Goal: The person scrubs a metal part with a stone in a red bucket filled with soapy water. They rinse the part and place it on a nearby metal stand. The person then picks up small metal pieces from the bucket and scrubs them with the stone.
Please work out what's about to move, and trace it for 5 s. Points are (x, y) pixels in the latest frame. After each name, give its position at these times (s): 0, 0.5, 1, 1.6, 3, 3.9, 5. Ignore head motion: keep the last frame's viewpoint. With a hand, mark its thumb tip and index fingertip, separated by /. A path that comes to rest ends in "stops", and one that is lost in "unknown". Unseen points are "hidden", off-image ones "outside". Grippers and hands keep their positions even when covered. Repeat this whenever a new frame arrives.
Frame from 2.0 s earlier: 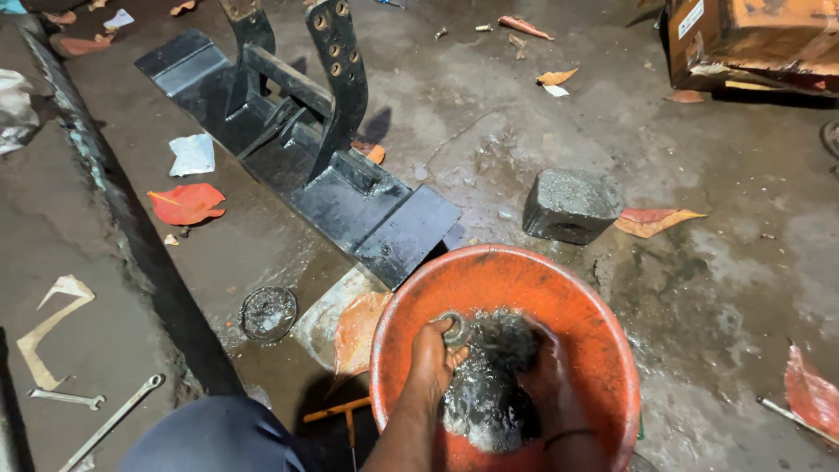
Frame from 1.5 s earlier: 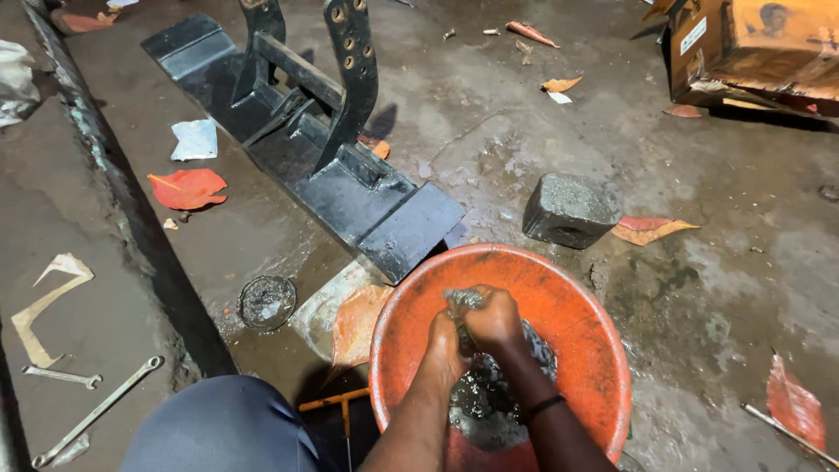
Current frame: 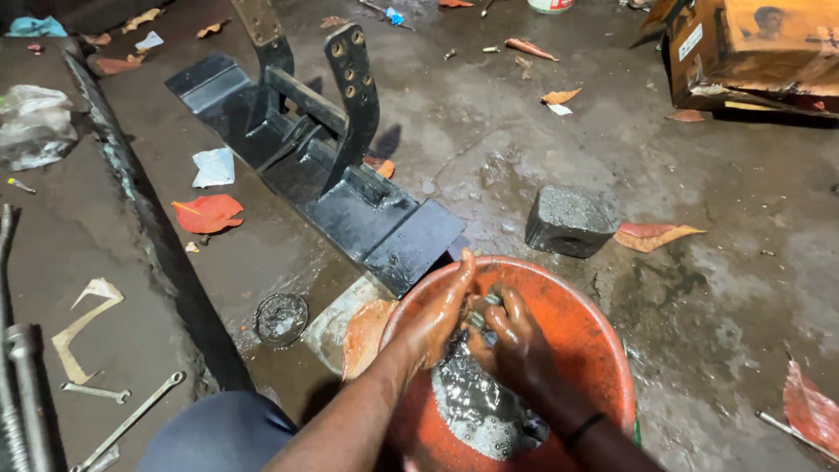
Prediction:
left hand: (465, 256)/(487, 289) (490, 278)/(508, 327) (496, 282)/(499, 315) (482, 277)/(500, 322) (485, 265)/(497, 313) (492, 270)/(492, 290) (477, 263)/(491, 323)
right hand: (473, 321)/(481, 304) (477, 327)/(489, 313) (500, 299)/(484, 307) (477, 320)/(480, 307) (467, 328)/(481, 311) (466, 333)/(484, 318) (487, 293)/(475, 311)

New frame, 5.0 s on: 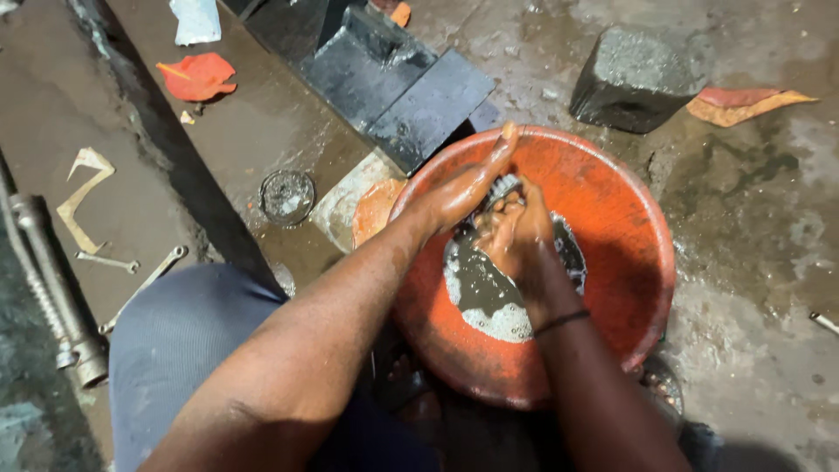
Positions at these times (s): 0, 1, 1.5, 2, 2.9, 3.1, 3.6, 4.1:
tapered roller bearing: (503, 190) (506, 201) (504, 211) (512, 212) (510, 204) (516, 202) (500, 200) (502, 199)
left hand: (507, 131)/(519, 207) (501, 144)/(514, 169) (510, 152)/(525, 180) (511, 152)/(525, 186) (486, 154)/(497, 183) (499, 169)/(498, 191) (499, 145)/(523, 193) (501, 144)/(517, 174)
right hand: (517, 169)/(500, 191) (490, 208)/(516, 179) (498, 222)/(526, 200) (493, 205)/(504, 200) (507, 206)/(510, 199) (502, 207)/(513, 206) (480, 213)/(508, 168) (482, 208)/(504, 181)

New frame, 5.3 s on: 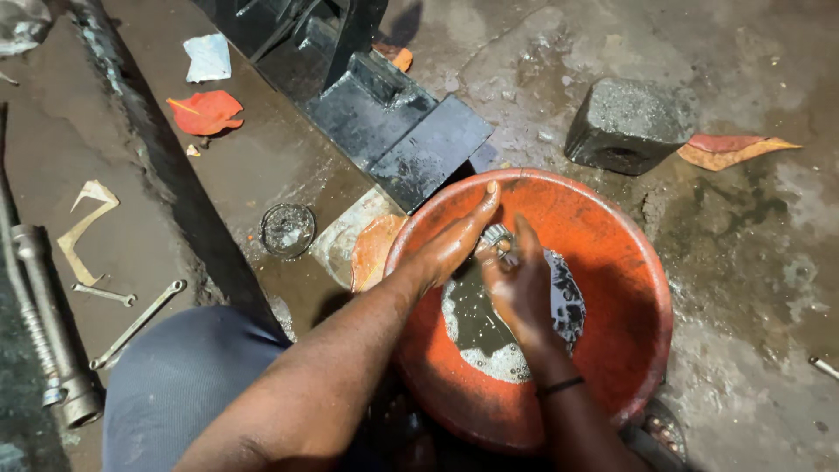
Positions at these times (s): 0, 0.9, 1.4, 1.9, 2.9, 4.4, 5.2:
tapered roller bearing: (496, 240) (483, 244) (478, 242) (473, 263) (480, 264) (508, 277) (470, 299)
flat grey scrubbing stone: hidden hidden (516, 264) (495, 230) (520, 242) hidden hidden
left hand: (488, 193)/(492, 209) (480, 211)/(486, 232) (481, 210)/(494, 237) (486, 252)/(494, 257) (492, 242)/(498, 251) (483, 243)/(486, 251) (476, 241)/(486, 244)
right hand: (478, 243)/(517, 216) (470, 307)/(477, 271) (512, 265)/(512, 261) (485, 238)/(478, 222) (537, 213)/(526, 214) (528, 254)/(513, 252) (518, 282)/(522, 274)

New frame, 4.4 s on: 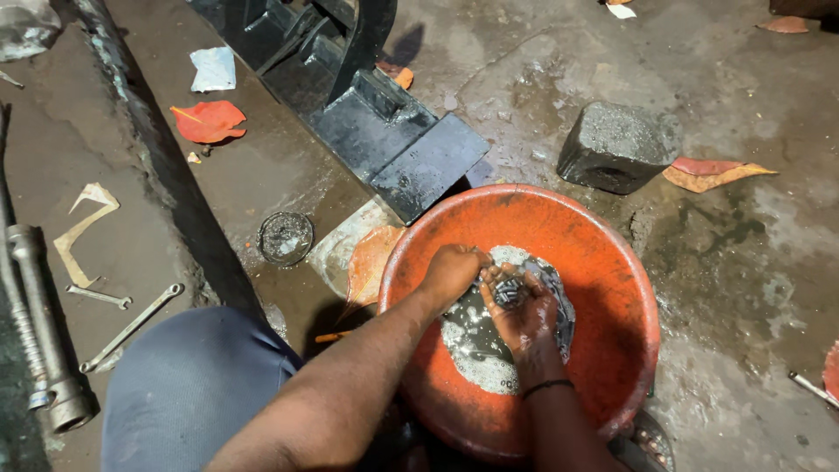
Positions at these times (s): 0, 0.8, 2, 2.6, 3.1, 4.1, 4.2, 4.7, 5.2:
tapered roller bearing: (509, 291) (472, 311) stops
flat grey scrubbing stone: hidden hidden (524, 236) (522, 241) (517, 246) (525, 239) (526, 240) (536, 256) (528, 255)
small metal sleeve ring: hidden (474, 249) (505, 258) (499, 234) (504, 236) (502, 245) (503, 246) (518, 244) (513, 241)
left hand: (484, 258)/(486, 266) (477, 256)/(487, 260) (508, 260)/(518, 267) (496, 235)/(506, 236) (509, 239)/(511, 239) (509, 246)/(507, 250) (512, 248)/(514, 253) (513, 257)/(510, 257) (512, 253)/(514, 251)
right hand: (526, 270)/(513, 268) (516, 298)/(520, 290) (531, 240)/(526, 241) (533, 232)/(523, 229) (520, 227)/(517, 214) (512, 242)/(510, 229) (520, 237)/(515, 225) (533, 223)/(520, 230) (533, 230)/(531, 222)

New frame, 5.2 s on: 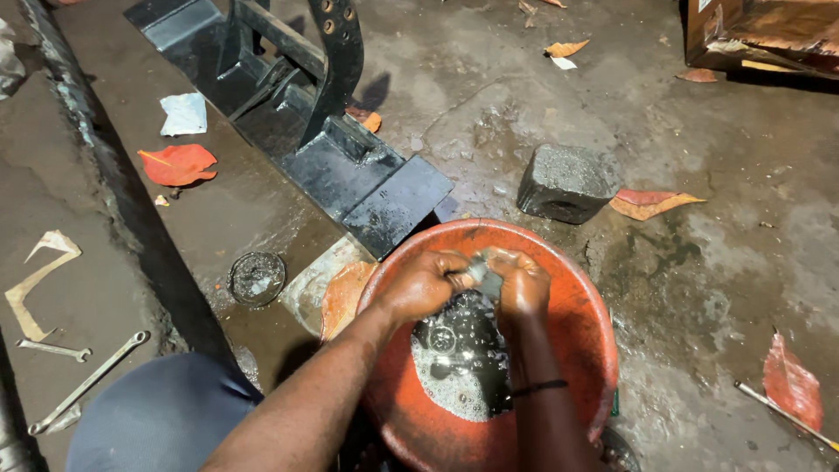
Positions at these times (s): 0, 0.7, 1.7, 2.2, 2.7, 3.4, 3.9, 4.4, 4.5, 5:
flat grey scrubbing stone: (490, 282) hidden (491, 304) (437, 263) (526, 297) (493, 291) (483, 298) (501, 291) (498, 296) (464, 320)
small metal sleeve ring: (476, 270) (481, 266) (440, 300) (453, 315) (464, 312) (483, 314) (458, 311) (449, 314) (449, 313) (452, 322)
left hand: (475, 282)/(477, 279) (472, 284)/(487, 272) (433, 283)/(449, 287) (444, 282)/(465, 284) (464, 302)/(481, 275) (487, 340)/(508, 305) (463, 309)/(460, 267) (451, 308)/(465, 280) (449, 293)/(462, 288) (446, 262)/(442, 275)
right hand: (493, 259)/(491, 251) (486, 329)/(480, 316) (494, 283)/(489, 276) (428, 264)/(430, 274) (550, 275)/(546, 272) (505, 294)/(498, 285) (483, 302)/(481, 285) (513, 270)/(506, 277) (506, 272)/(499, 274) (463, 299)/(451, 284)

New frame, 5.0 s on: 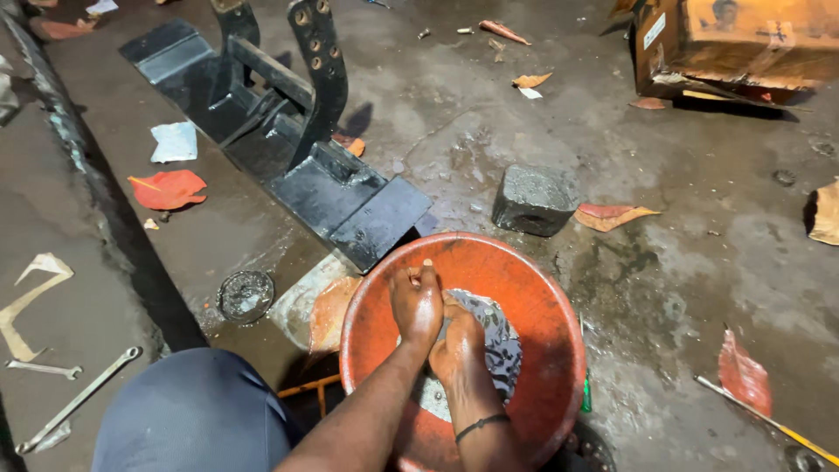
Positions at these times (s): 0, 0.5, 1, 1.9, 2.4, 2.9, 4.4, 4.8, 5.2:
flat grey scrubbing stone: (446, 319) (463, 312) (482, 331) (468, 291) (459, 265) (482, 256) (445, 249) (453, 257) (468, 244)
small metal sleeve ring: (435, 320) (438, 328) (442, 338) (441, 307) (414, 263) (430, 278) (417, 244) (427, 245) hidden
left hand: (428, 265)/(425, 278) (437, 291)/(445, 294) (445, 316)/(447, 329) (444, 292)/(452, 300) (413, 254)/(435, 232) (429, 264)/(459, 242) (433, 235)/(428, 249) (443, 237)/(438, 250) (476, 297)/(489, 274)
right hand: (445, 299)/(433, 286) (464, 299)/(471, 276) (496, 289)/(493, 308) (479, 285)/(478, 292) (448, 280)/(457, 255) (469, 250)/(476, 246) (479, 253)/(473, 256) (447, 283)/(439, 262) (457, 243)/(469, 243)

